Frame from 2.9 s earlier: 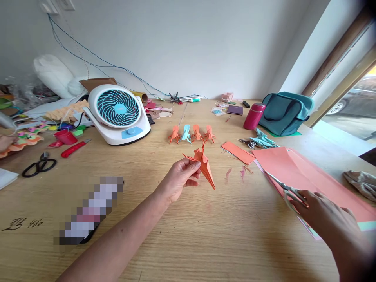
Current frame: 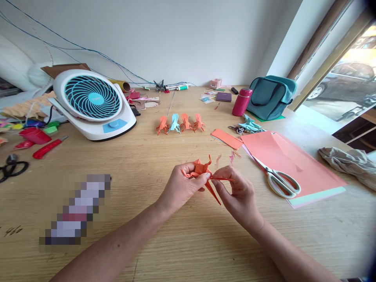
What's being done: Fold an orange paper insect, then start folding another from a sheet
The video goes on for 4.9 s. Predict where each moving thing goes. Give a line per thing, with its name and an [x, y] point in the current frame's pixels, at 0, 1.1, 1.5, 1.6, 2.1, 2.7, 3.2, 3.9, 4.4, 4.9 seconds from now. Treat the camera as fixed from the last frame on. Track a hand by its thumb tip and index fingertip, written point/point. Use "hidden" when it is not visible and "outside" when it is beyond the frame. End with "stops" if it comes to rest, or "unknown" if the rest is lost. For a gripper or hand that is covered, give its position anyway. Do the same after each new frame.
right hand: [215, 181]/[213, 183] [215, 185]/[212, 183] [216, 185]/[213, 184] [217, 185]/[213, 185] [218, 183]/[213, 183] [214, 177]/[218, 180] [213, 175]/[217, 180] stops

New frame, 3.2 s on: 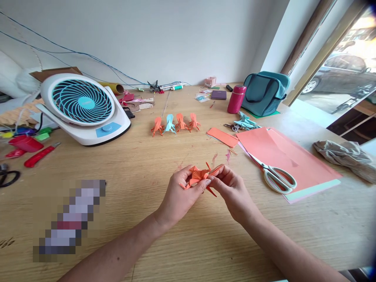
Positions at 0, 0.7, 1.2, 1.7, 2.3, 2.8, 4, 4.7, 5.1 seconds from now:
orange origami insect: [201, 175] [200, 173] [198, 172] [199, 170] [199, 171] [206, 167] [204, 176] [212, 174] [214, 172]
left hand: [212, 179]/[206, 181] [208, 175]/[207, 177] [206, 175]/[206, 178] [207, 171]/[206, 174] [207, 171]/[206, 174] [208, 171]/[206, 170] [201, 181]/[200, 174] [206, 180]/[210, 182] [204, 180]/[209, 182]
right hand: [207, 175]/[212, 180] [208, 174]/[211, 180] [207, 176]/[208, 181] [207, 174]/[206, 180] [205, 176]/[206, 183] [211, 172]/[211, 179] [206, 182]/[202, 179] [212, 169]/[211, 177] [211, 171]/[215, 180]

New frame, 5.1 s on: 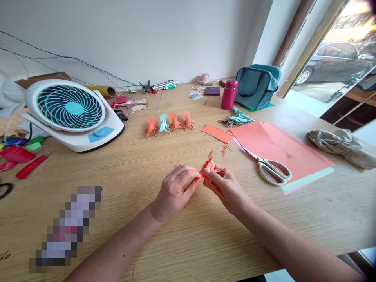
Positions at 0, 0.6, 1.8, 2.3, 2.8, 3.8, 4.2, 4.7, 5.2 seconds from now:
left hand: [198, 179]/[203, 180] [197, 175]/[197, 180] [203, 173]/[199, 176] [202, 174]/[198, 176] [196, 189]/[209, 189] [201, 183]/[208, 182] [201, 179]/[205, 180] [200, 176]/[198, 183] [200, 175]/[195, 181]

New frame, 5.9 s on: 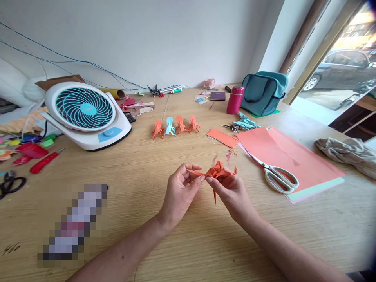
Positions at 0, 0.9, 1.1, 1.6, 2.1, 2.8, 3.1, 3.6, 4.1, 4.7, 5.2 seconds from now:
orange origami insect: [216, 172] [217, 173] [216, 172] [218, 172] [217, 172] [219, 172] [219, 172] [221, 169] [214, 171] [205, 168] [204, 165]
left hand: [206, 175]/[200, 172] [207, 175]/[205, 182] [207, 174]/[205, 182] [206, 174]/[205, 182] [203, 173]/[203, 181] [202, 172]/[205, 177] [198, 169]/[202, 173] [202, 171]/[206, 172] [202, 172]/[201, 177] [204, 172]/[200, 172] [205, 173]/[201, 174]
right hand: [206, 177]/[208, 178] [205, 178]/[207, 186] [206, 177]/[206, 184] [204, 179]/[205, 186] [205, 176]/[206, 186] [207, 176]/[206, 182] [207, 176]/[208, 183] [208, 174]/[212, 186] [205, 178]/[204, 181] [210, 174]/[208, 173] [209, 177]/[211, 179]

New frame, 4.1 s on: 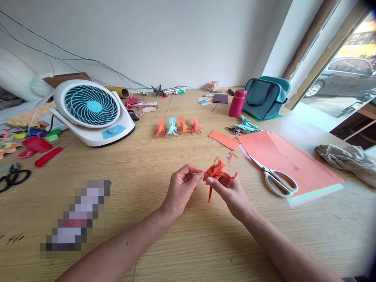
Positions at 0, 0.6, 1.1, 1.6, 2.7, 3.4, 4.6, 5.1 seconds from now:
orange origami insect: [215, 172] [207, 168] [206, 166] [206, 167] [207, 168] [201, 168] [196, 163] [199, 164]
left hand: [204, 172]/[202, 177] [206, 172]/[202, 172] [207, 173]/[203, 174] [210, 176]/[206, 176] [211, 178]/[203, 184] [208, 176]/[204, 177] [205, 173]/[200, 174] [206, 175]/[199, 168]
right hand: [206, 178]/[206, 181] [211, 174]/[209, 174] [210, 177]/[212, 179] [211, 174]/[215, 170] [209, 177]/[212, 181] [211, 174]/[211, 177] [219, 170]/[213, 171] [214, 172]/[210, 171]

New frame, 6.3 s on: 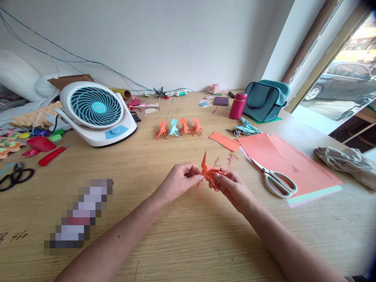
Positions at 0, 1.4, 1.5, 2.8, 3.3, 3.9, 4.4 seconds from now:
orange origami insect: [209, 174] [211, 181] stops
right hand: [213, 173]/[209, 176] [209, 176]/[206, 180] [209, 177]/[206, 182] [206, 177]/[209, 179] [209, 176]/[208, 181] [211, 178]/[208, 181] [212, 174]/[208, 181]

